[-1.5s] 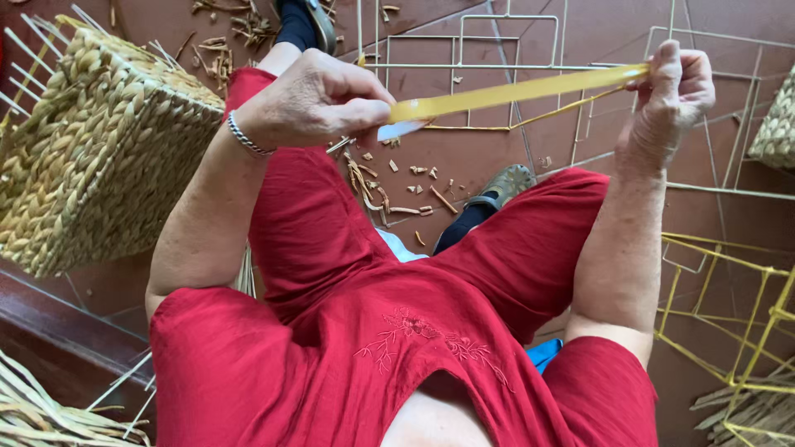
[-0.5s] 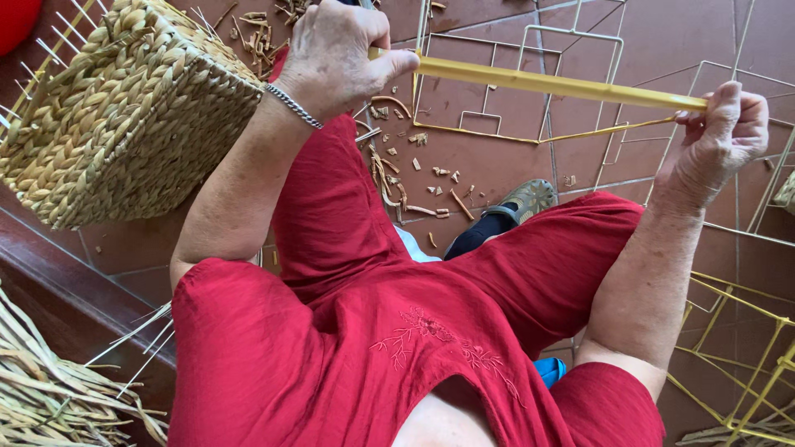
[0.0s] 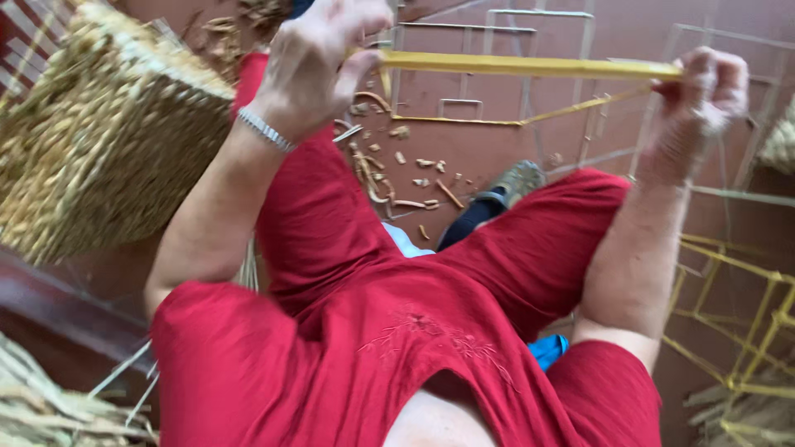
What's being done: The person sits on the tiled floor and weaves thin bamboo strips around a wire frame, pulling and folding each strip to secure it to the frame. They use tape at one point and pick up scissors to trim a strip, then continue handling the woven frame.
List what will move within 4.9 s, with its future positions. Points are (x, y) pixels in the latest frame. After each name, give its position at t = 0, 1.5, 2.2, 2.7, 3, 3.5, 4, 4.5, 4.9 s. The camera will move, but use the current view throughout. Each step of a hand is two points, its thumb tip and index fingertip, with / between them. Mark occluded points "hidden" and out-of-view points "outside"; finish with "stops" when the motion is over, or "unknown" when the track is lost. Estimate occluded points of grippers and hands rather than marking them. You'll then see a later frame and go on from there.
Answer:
roll of yellow tape: hidden (380, 69) (424, 103) (431, 102) (428, 104) (429, 104) (436, 100) (445, 115) (443, 118)
partly taped wire frame: (466, 75) (506, 44) (495, 39) (493, 42) (492, 45) (494, 47) (495, 46) (497, 56) (494, 54)
left hand: (373, 61)/(376, 36) (460, 104)/(443, 103) (497, 131)/(484, 133) (502, 135)/(486, 134) (504, 136)/(488, 136) (509, 127)/(493, 129) (503, 133)/(511, 116) (526, 139)/(518, 133) (524, 142)/(523, 129)

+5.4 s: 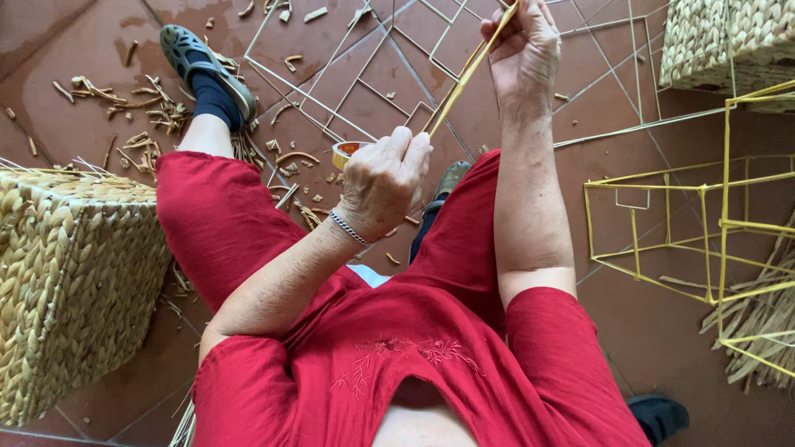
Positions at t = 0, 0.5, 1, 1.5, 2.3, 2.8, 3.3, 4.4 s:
roll of yellow tape: (350, 154) (353, 161) (358, 158) (379, 134) (426, 137) (420, 143) (454, 128) (306, 106)
partly taped wire frame: (383, 77) (396, 72) (406, 41) (417, 21) (405, 91) (400, 102) (426, 91) (421, 95)
left hand: (425, 156)/(424, 140) (428, 163)/(426, 149) (430, 166)/(429, 141) (458, 142)/(458, 125) (405, 149)/(407, 139) (436, 191)/(415, 178) (431, 139)/(433, 131) (347, 108)/(309, 106)
right hand: outside outside outside outside (484, 70)/(467, 84) (491, 76)/(472, 86) (521, 105)/(518, 104) (537, 101)/(536, 106)

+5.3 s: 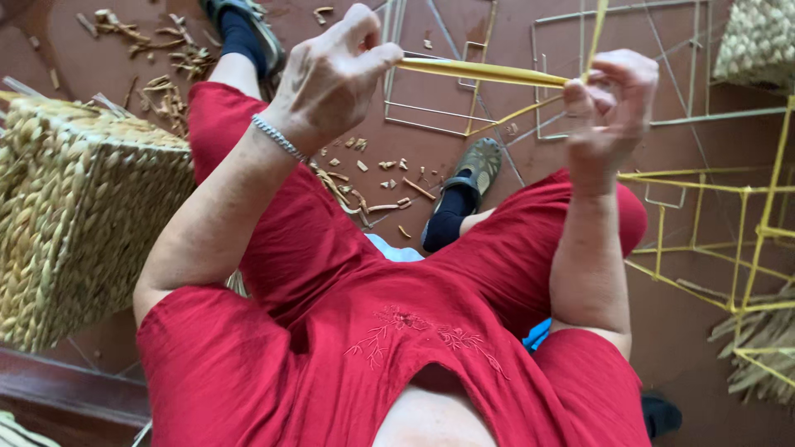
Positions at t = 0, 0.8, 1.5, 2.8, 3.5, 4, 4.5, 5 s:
roll of yellow tape: hidden hidden hidden (512, 102) (496, 32) (486, 40) (476, 40) (478, 57)
partly taped wire frame: (460, 68) (440, 38) (411, 14) (426, 44) (471, 54) (481, 61) (469, 62) (473, 62)
left hand: (375, 62)/(383, 61) (399, 100)/(406, 86) (452, 85)/(439, 87) (477, 149)/(484, 134) (495, 55)/(478, 42) (475, 49)/(459, 44) (465, 39)/(447, 50) (437, 54)/(448, 58)
right hand: (574, 76)/(590, 64) (536, 31)/(543, 25) outside (582, 15)/(559, 26) (574, 38)/(577, 23) (592, 43)/(589, 41) (584, 45)/(582, 44) (591, 43)/(588, 42)

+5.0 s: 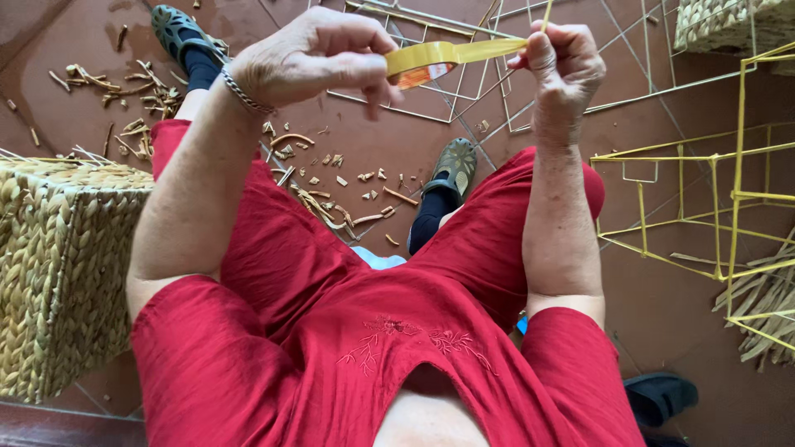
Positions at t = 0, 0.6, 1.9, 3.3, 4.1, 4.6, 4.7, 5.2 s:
roll of yellow tape: (420, 65) (367, 36) (259, 40) hidden (427, 63) (419, 58) (418, 57) (412, 52)
partly taped wire frame: (429, 68) (412, 68) (411, 61) (390, 57) (404, 56) (434, 61) (434, 62) (447, 55)
left hand: (379, 68)/(392, 70) (373, 27)/(360, 27) (302, 49)/(286, 43) (287, 36)/(279, 23) (414, 38)/outside (418, 19)/(432, 14) (411, 21)/(429, 13) (418, 29)/(428, 15)
right hand: (538, 34)/(536, 33) (536, 38)/(536, 36) (559, 33)/(565, 30) (448, 20)/(446, 12) (439, 19)/(450, 21) (498, 57)/(500, 15) (502, 54)/(510, 43) (509, 53)/(533, 26)

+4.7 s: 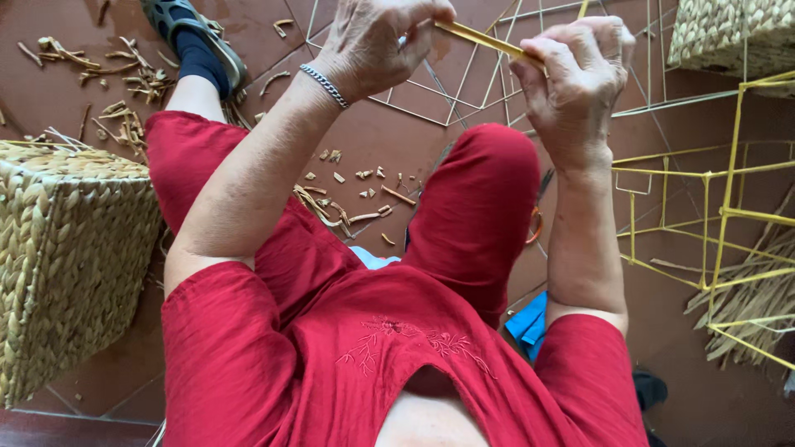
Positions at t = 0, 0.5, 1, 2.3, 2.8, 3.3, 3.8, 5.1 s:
roll of yellow tape: (432, 58) (424, 52) (434, 78) hidden hidden (403, 58) (406, 72) (444, 84)
partly taped wire frame: (447, 65) (461, 59) (448, 50) (443, 47) (424, 64) (407, 80) (424, 62) (461, 48)
orange-handled scissors: (535, 217) (535, 217) (535, 217) (535, 217) (527, 205) (519, 210) (542, 218) (517, 90)
left hand: (426, 21)/(445, 14) (433, 29)/(443, 15) (426, 18)/(427, 15) (453, 14)/(450, 6) unknown
right hand: (518, 62)/(528, 52) (525, 61)/(552, 37) (539, 52)/(529, 48) (550, 39)/(522, 16) (523, 191)/(521, 186) (500, 214)/(520, 205) (536, 207)/(551, 204) (502, 121)/(521, 66)

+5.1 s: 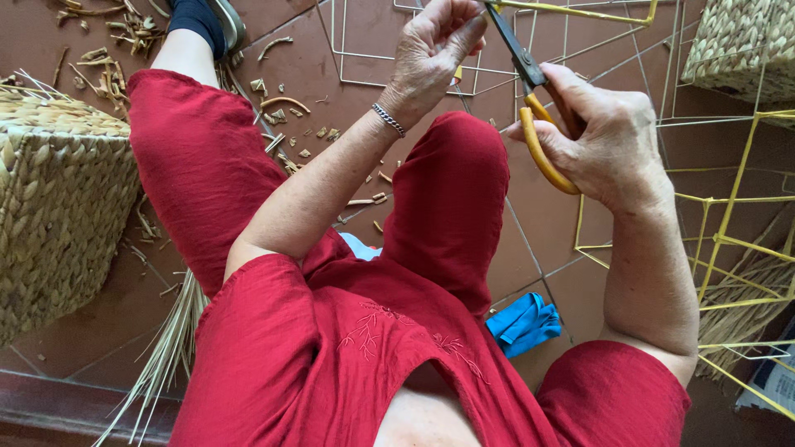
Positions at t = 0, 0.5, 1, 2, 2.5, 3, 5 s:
roll of yellow tape: (456, 75) (438, 88) (423, 100) (325, 52) outside outside (509, 56)
partly taped wire frame: (478, 37) (487, 36) (472, 30) (401, 42) (412, 3) outside hidden
orange-handled scissors: (537, 97) (542, 82) (516, 107) (484, 253) (462, 242) (461, 236) hidden
left hand: (481, 24)/(483, 21) (491, 25)/(490, 25) (433, 56)/(438, 55) outside unknown
right hand: (513, 125)/(541, 68) (516, 121)/(556, 44) (516, 135)/(536, 68) (471, 248)/(498, 246) (432, 243)/(461, 237) (435, 238)/(449, 238) (524, 54)/(515, 44)

